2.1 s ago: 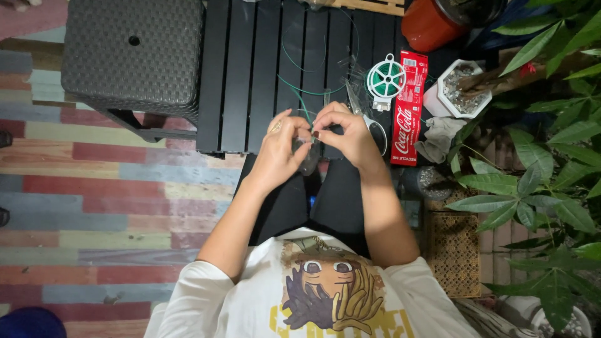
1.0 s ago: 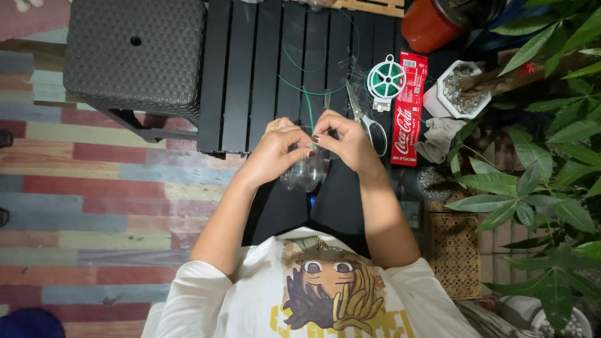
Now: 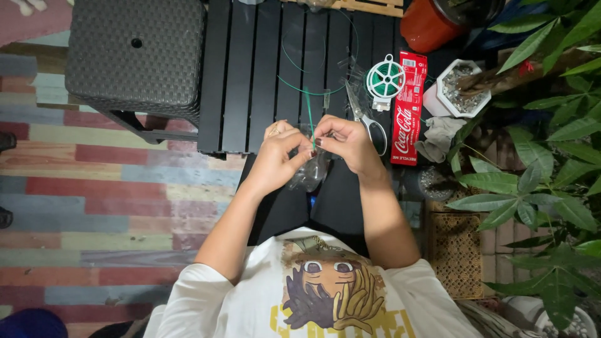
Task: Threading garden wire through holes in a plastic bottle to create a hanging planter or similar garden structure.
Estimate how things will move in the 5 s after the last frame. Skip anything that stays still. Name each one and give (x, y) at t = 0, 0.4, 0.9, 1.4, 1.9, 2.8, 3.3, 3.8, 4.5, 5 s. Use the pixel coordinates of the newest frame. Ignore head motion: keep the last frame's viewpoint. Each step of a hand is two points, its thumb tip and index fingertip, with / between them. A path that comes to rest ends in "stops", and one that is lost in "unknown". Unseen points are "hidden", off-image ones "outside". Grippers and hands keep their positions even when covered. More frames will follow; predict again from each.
clear cut plastic bottle bottom: (307, 161) (308, 158) (308, 149) (305, 149) (304, 150) (310, 164) (305, 147) (302, 143) (313, 164) (311, 161)
short green garden wire: (310, 115) (324, 115) (302, 112) (297, 115) (291, 114) (282, 112) (287, 107) (309, 90) (335, 107) (331, 102)
right hand: (314, 142)/(313, 140) (315, 140)/(317, 137) (317, 140)/(315, 136) (314, 139)/(314, 140) (313, 139)/(312, 142) (317, 145)/(317, 151) (316, 140)/(319, 131) (314, 137)/(316, 138) (318, 142)/(325, 146) (315, 144)/(323, 145)

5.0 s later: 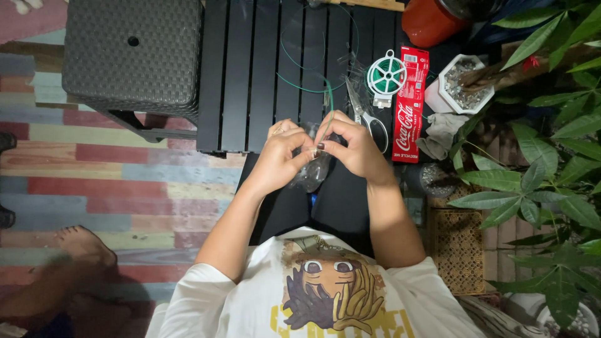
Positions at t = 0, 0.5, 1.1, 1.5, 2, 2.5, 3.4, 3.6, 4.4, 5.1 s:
clear cut plastic bottle bottom: (311, 161) (310, 158) (312, 163) (310, 156) (299, 136) (290, 109) (292, 105) (294, 100) (298, 110) (310, 114)
short green garden wire: (331, 100) (327, 93) (330, 100) (328, 104) (299, 87) (279, 98) (274, 94) (273, 89) (284, 99) (332, 97)
left hand: (317, 153)/(311, 156) (317, 152)/(310, 154) (318, 156)/(311, 158) (316, 153)/(309, 156) (313, 141)/(309, 140) (307, 134)/(304, 126) (305, 129)/(299, 127) (277, 115)/(279, 109) (279, 115)/(293, 92) (287, 133)/(295, 112)
right hand: (315, 143)/(323, 144) (320, 136)/(322, 142) (316, 145)/(319, 148) (316, 140)/(318, 144) (319, 128)/(316, 128) (315, 124)/(321, 119) (320, 119)/(325, 105) (327, 118)/(332, 104) (323, 128)/(312, 123) (354, 114)/(343, 106)

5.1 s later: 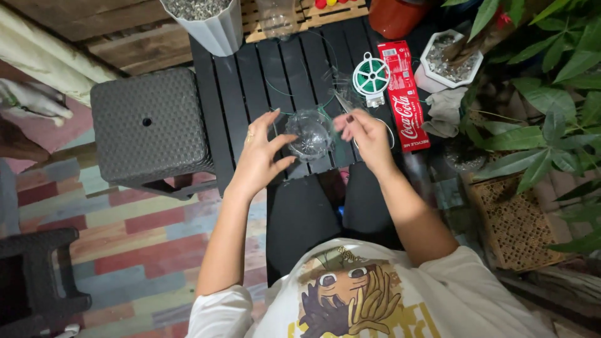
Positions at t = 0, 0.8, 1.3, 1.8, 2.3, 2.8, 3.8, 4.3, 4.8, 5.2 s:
short green garden wire: (324, 115) (326, 108) (341, 127) (326, 138) (304, 139) (300, 136) (342, 127) (313, 136) (298, 138) (339, 137)
left hand: (293, 159)/(294, 138) (305, 114)/(306, 107) (309, 114)/(309, 106) (310, 117)/(307, 113) (311, 116)/(311, 115) (310, 112)/(311, 113) (313, 117)/(309, 116) stops
right hand: (349, 123)/(336, 119) (333, 126)/(332, 117) (317, 106)/(313, 103) (316, 106)/(316, 106) (318, 106)/(318, 107) (315, 105)/(312, 110) (321, 110)/(316, 108) stops

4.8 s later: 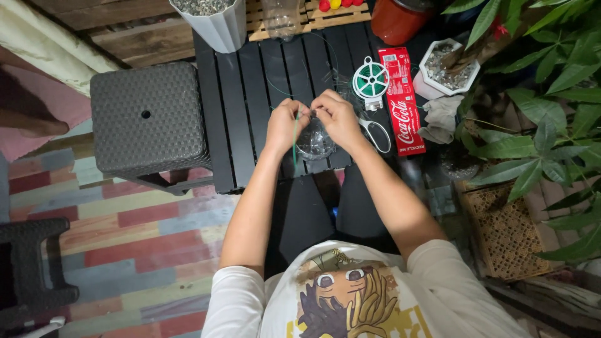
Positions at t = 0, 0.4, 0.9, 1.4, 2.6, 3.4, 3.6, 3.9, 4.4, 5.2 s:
clear cut plastic bottle bottom: (315, 137) (315, 138) (309, 133) (311, 131) (315, 141) (319, 163) (319, 165) (318, 167) (318, 168) (309, 158)
short green garden wire: (295, 137) (336, 138) (317, 124) (319, 125) (327, 120) (327, 131) (327, 133) (323, 136) (314, 141) (301, 138)
left hand: (308, 119)/(307, 117) (310, 120)/(308, 119) (300, 114)/(300, 114) (296, 112)/(296, 107) (312, 154)/(311, 151) (312, 158)/(313, 148) (312, 157)/(313, 147) (313, 156)/(313, 146) (313, 159)/(314, 148) (305, 161)/(308, 155)
right hand: (317, 109)/(311, 109) (317, 109)/(311, 109) (333, 125)/(326, 130) (322, 156)/(319, 156) (335, 153)/(337, 151) (330, 156)/(332, 153) (327, 156)/(330, 154) (325, 158)/(326, 158) (320, 158)/(320, 164) (316, 158)/(315, 164)

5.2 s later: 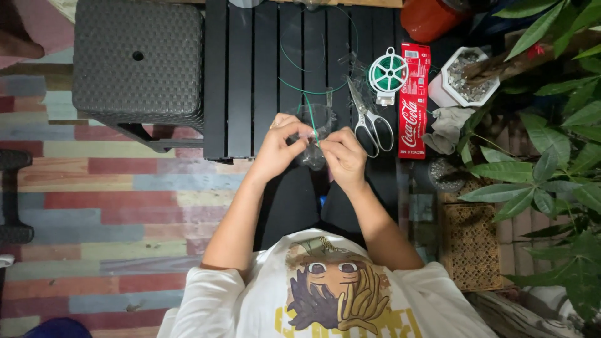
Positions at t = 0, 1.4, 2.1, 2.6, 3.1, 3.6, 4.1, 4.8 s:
clear cut plastic bottle bottom: (313, 139) (309, 142) (306, 147) (307, 147) (307, 149) (311, 151) (311, 152) (314, 133)
short green garden wire: (311, 115) (303, 112) (301, 116) (299, 116) (298, 115) (307, 111) (306, 117) (317, 105)
right hand: (322, 140)/(320, 146) (319, 147)/(317, 139) (310, 141)/(307, 143) (310, 142)/(307, 145) (311, 141)/(309, 142) (317, 132)/(309, 128) (317, 139)/(310, 134) (322, 137)/(320, 134)

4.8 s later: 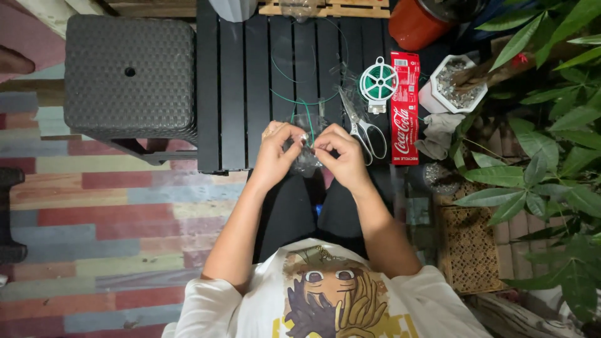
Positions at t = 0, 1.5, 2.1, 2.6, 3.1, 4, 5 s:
clear cut plastic bottle bottom: (307, 146) (304, 148) (306, 149) (307, 147) (309, 150) (310, 151) (312, 165)
right hand: (315, 149)/(314, 146) (308, 148)/(307, 151) (311, 147)/(311, 148) (316, 145)/(315, 146) (319, 139)/(313, 134) (317, 136)/(316, 143) (316, 142)/(316, 146)

